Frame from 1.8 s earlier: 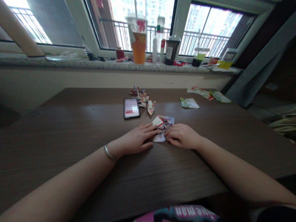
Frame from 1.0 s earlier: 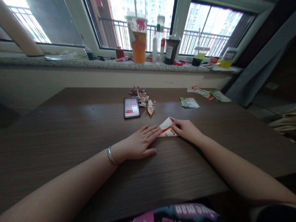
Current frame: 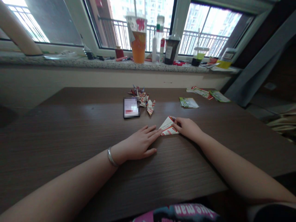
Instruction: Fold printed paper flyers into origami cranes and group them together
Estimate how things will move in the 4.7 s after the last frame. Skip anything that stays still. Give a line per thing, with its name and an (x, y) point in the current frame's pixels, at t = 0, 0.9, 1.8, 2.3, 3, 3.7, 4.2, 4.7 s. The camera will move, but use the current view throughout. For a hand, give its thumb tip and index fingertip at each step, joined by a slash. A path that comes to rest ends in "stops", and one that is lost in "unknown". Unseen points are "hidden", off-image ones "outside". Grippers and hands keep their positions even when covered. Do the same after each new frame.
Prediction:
left hand: (156, 151)/(163, 133) (157, 150)/(168, 136) (158, 147)/(166, 139) (157, 144)/(165, 139) (156, 142)/(163, 141) (157, 142)/(164, 140) (156, 142)/(165, 138) (154, 141)/(163, 139)
right hand: (173, 124)/(175, 127) (170, 127)/(170, 124) (168, 131)/(169, 132) (168, 131)/(169, 132) (169, 131)/(170, 132) (165, 134)/(168, 133) stops

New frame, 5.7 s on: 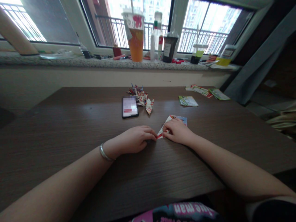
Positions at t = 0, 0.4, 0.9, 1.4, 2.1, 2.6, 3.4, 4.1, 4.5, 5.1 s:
partly folded printed paper flyer: (169, 122) (168, 123) (161, 124) (158, 125) (155, 126) stops
left hand: (145, 141)/(158, 143) (144, 140)/(155, 144) (151, 143)/(158, 143) (154, 145)/(156, 146) (154, 143)/(160, 134) (155, 145)/(157, 130) (156, 145)/(157, 130) (131, 116)/(126, 107) (135, 115)/(135, 112) (158, 145)/(155, 123)
right hand: (163, 134)/(165, 134) (162, 135)/(165, 134) (160, 134)/(161, 128) (161, 131)/(162, 125) (160, 130)/(155, 124) (158, 135)/(156, 124) (156, 140)/(157, 123) stops

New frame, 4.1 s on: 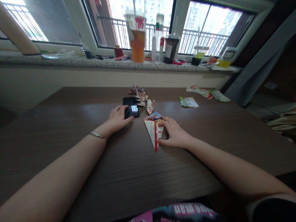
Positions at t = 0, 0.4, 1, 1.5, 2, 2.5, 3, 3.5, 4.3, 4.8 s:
left hand: (132, 117)/(128, 107) (136, 115)/(136, 112) (159, 145)/(156, 123) unknown
right hand: (158, 142)/(159, 126) (158, 142)/(158, 124) (158, 140)/(159, 123) (158, 138)/(159, 122) (160, 133)/(160, 121) (161, 126)/(162, 124) (161, 126)/(160, 123) (162, 129)/(159, 127) (162, 139)/(159, 139) (163, 134)/(162, 135)

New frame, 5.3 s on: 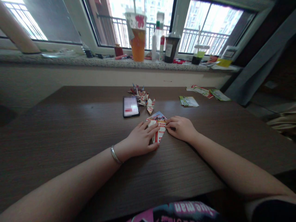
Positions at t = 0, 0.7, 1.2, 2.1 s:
left hand: (160, 144)/(161, 127) (159, 146)/(161, 129) (157, 143)/(159, 129) (154, 132)/(154, 133)
right hand: (168, 127)/(167, 129) (171, 123)/(171, 124) (166, 128)/(160, 124) (160, 132)/(160, 134)

